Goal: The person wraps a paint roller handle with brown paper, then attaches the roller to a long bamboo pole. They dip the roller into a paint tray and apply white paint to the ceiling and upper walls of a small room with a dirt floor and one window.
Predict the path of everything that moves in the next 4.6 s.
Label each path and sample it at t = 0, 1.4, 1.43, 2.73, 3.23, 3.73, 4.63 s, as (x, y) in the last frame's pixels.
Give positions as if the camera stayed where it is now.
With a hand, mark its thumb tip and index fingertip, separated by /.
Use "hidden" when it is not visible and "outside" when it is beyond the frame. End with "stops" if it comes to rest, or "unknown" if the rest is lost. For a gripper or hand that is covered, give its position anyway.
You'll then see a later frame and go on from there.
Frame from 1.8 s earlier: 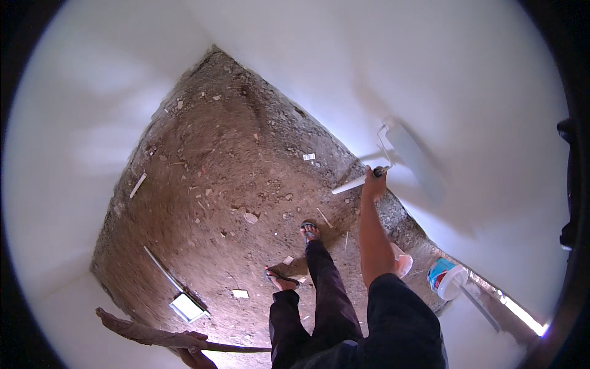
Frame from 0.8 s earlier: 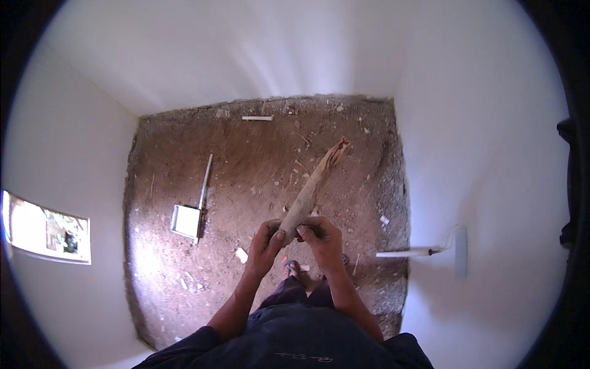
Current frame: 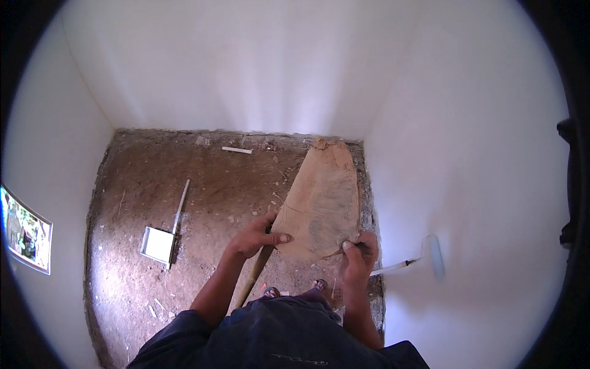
long bamboo pole: (256, 266) (240, 291) (240, 290) (219, 267) (218, 257) (218, 268) (216, 287)
brown paper sheet: (321, 203) (280, 243) (281, 241) (282, 230) (268, 233) (284, 235) (253, 267)
left hand: (289, 240)/(292, 214) (240, 227)/(260, 227) (239, 226)/(259, 226) (242, 225)/(246, 217) (228, 216)/(239, 214) (248, 242)/(245, 228) (247, 252)/(246, 246)
right hand: (346, 245)/(353, 241) (304, 246)/(314, 225) (304, 250)/(314, 229) (311, 254)/(324, 219) (320, 254)/(327, 245) (336, 249)/(344, 247) (283, 241)/(282, 221)

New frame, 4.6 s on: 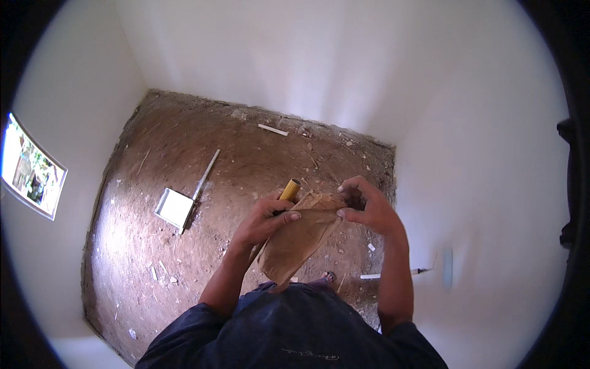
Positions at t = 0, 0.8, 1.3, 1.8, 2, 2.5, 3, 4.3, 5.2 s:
long bamboo pole: (254, 251) (254, 252) (255, 258) (254, 258) (253, 257) (253, 256) (289, 200) (255, 257) (253, 261)
brown paper sheet: (300, 235) (299, 231) (299, 240) (306, 237) (302, 236) (296, 241) (303, 237) (332, 208) (313, 227)
left hand: (298, 218)/(295, 214) (292, 217)/(291, 209) (299, 227)/(301, 217) (297, 226)/(298, 218) (296, 224)/(298, 216) (294, 224)/(294, 214) (299, 226)/(300, 216) (305, 233)/(302, 214) (297, 236)/(298, 224)
right hand: (337, 213)/(338, 193) (332, 212)/(333, 197) (332, 222)/(321, 209) (344, 216)/(344, 204) (341, 210)/(337, 196) (342, 207)/(343, 190) (345, 188)/(348, 178) (363, 192)/(369, 181) (316, 235)/(312, 208)

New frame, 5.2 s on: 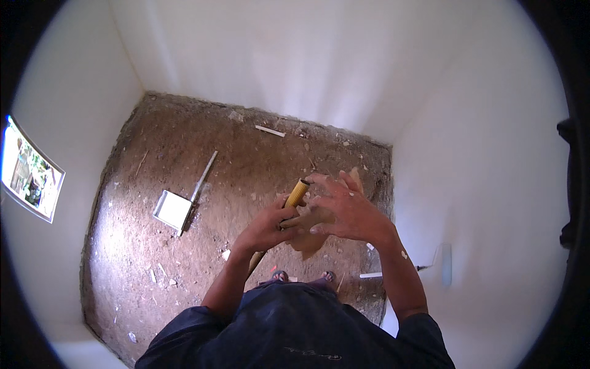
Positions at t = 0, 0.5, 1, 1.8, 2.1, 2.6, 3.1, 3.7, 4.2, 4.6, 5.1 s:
long bamboo pole: (256, 259) (260, 259) (264, 258) (265, 265) (263, 268) (265, 264) (259, 269) (276, 270) (270, 275) (272, 271) (278, 265)
brown paper sheet: (315, 223) (310, 235) (304, 223) (308, 222) (307, 222) (310, 225) (321, 232) (323, 239) stops
left hand: (299, 234)/(300, 222) (300, 227)/(301, 213) (291, 200)/(298, 194) (297, 234)/(278, 188) (287, 244)/(286, 224) (271, 238)/(276, 228) (317, 224)/(303, 192) (320, 230)/(309, 221) (319, 238)/(310, 218) (317, 231)/(308, 213) (320, 226)/(311, 213)
right hand: (319, 232)/(314, 205) (316, 226)/(325, 212) (314, 211)/(324, 206) (320, 212)/(333, 215) (320, 211)/(332, 215) (321, 209)/(331, 214) (320, 209)/(328, 213) (322, 222)/(333, 217) (323, 229)/(336, 222) (322, 224)/(333, 218) (327, 218)/(333, 214)

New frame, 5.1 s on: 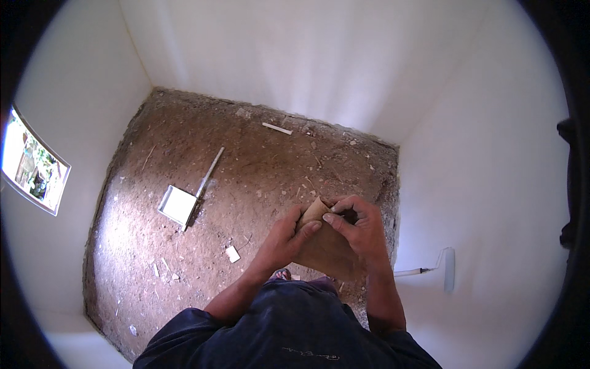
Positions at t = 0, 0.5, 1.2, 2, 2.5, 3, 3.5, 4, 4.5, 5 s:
long bamboo pole: (277, 263) (273, 264) (263, 265) (257, 272) (258, 277) (250, 277) (257, 264) (251, 285) (261, 280) (263, 279)
brown paper sheet: (322, 240) (319, 239) (310, 237) (299, 244) (303, 240) (300, 241) (293, 231) (308, 231) (312, 236) (315, 233)
left hand: (320, 225)/(312, 212) (320, 227)/(317, 218) (306, 219)/(312, 216) (289, 217)/(301, 227) (303, 241)/(297, 228) (296, 247)/(294, 229) (288, 249)/(280, 239) (294, 256)/(296, 244) (292, 234)/(302, 242) (298, 243)/(299, 241)
right hand: (327, 218)/(334, 213) (324, 219)/(332, 214) (318, 218)/(318, 210) (300, 227)/(305, 219) (299, 231)/(304, 222) (295, 242)/(292, 230) (292, 249)/(293, 238) (304, 252)/(304, 232) (304, 256)/(307, 236) (300, 257)/(302, 239)

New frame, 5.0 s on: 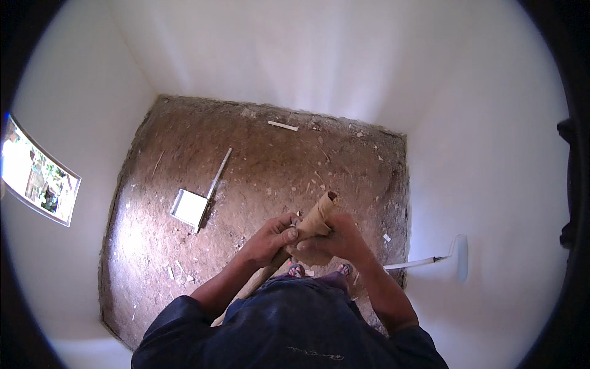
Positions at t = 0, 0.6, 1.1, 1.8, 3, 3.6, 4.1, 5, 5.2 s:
long bamboo pole: (267, 270) (263, 270) (265, 266) (257, 260) (267, 261) (265, 264) (277, 250) (303, 245) (312, 246)
brown paper sheet: (317, 221) (315, 219) (318, 213) (307, 204) (308, 210) (314, 209) (346, 161) (363, 164) (371, 166)
left hand: (299, 232)/(302, 231) (297, 231)/(308, 233) (298, 229)/(312, 223) (295, 242)/(301, 237) (296, 235)/(302, 215) (315, 233)/(310, 229) (341, 190)/(336, 191) (368, 183)/(358, 175) (374, 181)/(366, 170)
right hand: (303, 246)/(306, 229) (300, 242)/(304, 226) (298, 232)/(303, 224) (295, 226)/(296, 209) (297, 232)/(298, 215) (324, 176)/(326, 192) (277, 236)/(274, 229) (295, 216)/(296, 219) (309, 233)/(308, 227)

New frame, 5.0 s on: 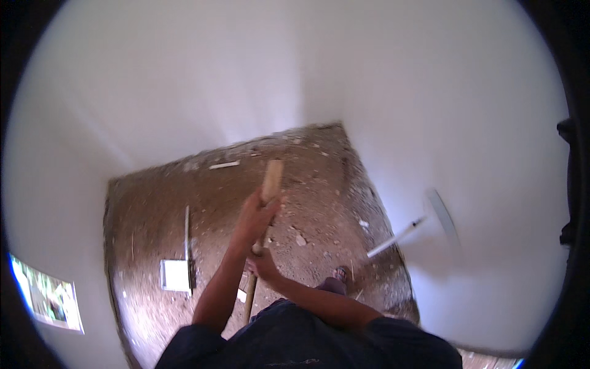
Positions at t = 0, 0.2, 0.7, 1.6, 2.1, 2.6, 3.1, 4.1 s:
paint roller with white pipe handle: (414, 224) (414, 224) (413, 228) (367, 141) (320, 28) (251, 30) (236, 41) (223, 55)
long bamboo pole: (254, 277) (264, 273) (298, 254) (250, 267) (185, 251) (159, 246) (149, 294) (162, 278)
brown paper sheet: (271, 183) (281, 180) (271, 212) (250, 195) (190, 162) (161, 164) (151, 167) (176, 179)
left hand: (281, 199)/(273, 194) (290, 193)/(279, 186) (281, 217)/(270, 214) (258, 208)/(251, 200) (191, 175)/(199, 168) (162, 171)/(171, 173) (155, 175)/(161, 179) (185, 182)/(180, 179)
right hand: (240, 253)/(244, 255) (263, 262)/(262, 256) (409, 235)/(424, 233) (359, 141)/(363, 140) outside outside outside outside

